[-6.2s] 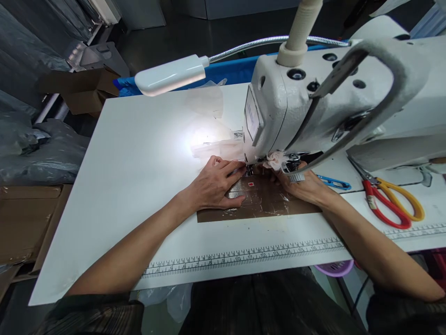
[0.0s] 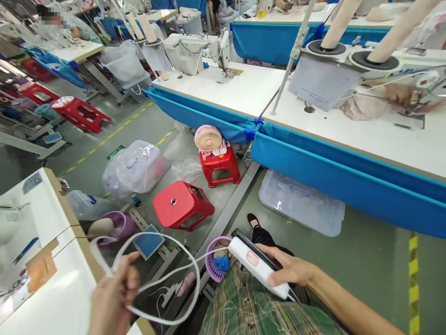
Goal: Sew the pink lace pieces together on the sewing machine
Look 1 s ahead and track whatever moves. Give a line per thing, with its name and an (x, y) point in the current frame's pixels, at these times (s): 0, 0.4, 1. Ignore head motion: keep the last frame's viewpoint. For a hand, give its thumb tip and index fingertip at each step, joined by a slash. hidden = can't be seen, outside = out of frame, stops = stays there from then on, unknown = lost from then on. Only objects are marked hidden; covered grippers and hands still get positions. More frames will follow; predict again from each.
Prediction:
black phone with white power bank: (259, 264) (258, 203) (240, 192)
white charging cable: (150, 274) (245, 199) (225, 173)
left hand: (137, 252)/(140, 258) (246, 199)/(249, 197) (242, 182)/(239, 184)
right hand: (271, 290)/(247, 250) (270, 217)/(251, 195) (255, 204)/(241, 180)

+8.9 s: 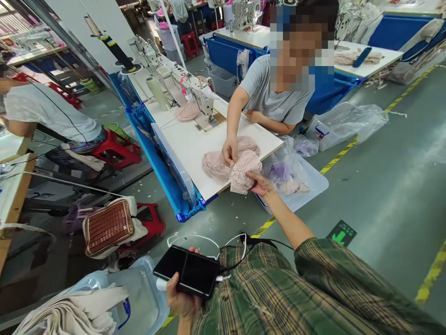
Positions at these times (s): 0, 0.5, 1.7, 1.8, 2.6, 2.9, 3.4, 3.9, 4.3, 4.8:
black phone with white power bank: (187, 272) (191, 273) outside outside hidden hidden hidden hidden hidden hidden
white charging cable: (206, 242) (212, 246) outside outside outside hidden hidden hidden hidden hidden
bundle of pink lace pieces: (244, 172) hidden (180, 262) (164, 295) outside hidden hidden hidden hidden hidden
left hand: (174, 275)/(182, 251) (178, 278)/(186, 256) outside outside unknown

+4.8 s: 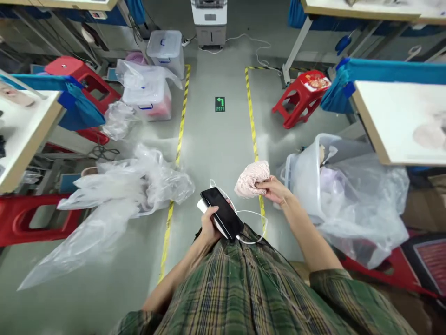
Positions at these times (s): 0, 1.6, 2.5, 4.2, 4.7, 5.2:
black phone with white power bank: (221, 213) (90, 52) outside outside outside outside
white charging cable: (251, 219) (103, 43) (1, 21) outside outside outside
bundle of pink lace pieces: (252, 180) (132, 56) (52, 32) outside outside outside
left hand: (219, 210)/(228, 206) (84, 48)/(93, 53) outside/(2, 30) outside outside outside
right hand: (254, 188)/(254, 180) (138, 60)/(138, 61) (59, 34)/(61, 35) outside outside outside

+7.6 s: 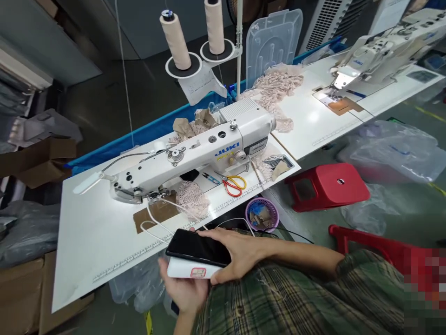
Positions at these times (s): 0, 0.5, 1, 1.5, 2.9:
black phone with white power bank: (197, 254) (207, 244) (297, 185) (369, 194) (266, 145)
white charging cable: (159, 219) (119, 306) (232, 231) (287, 170) (279, 148)
left hand: (164, 256)/(188, 237) (100, 316)/(106, 329) (235, 264)/(241, 279) (288, 138)/(293, 137) (263, 177)/(266, 172)
right hand: (217, 302)/(198, 234) (215, 271)/(197, 230) (296, 193)/(290, 185) (366, 201)/(360, 194) (262, 157)/(275, 141)

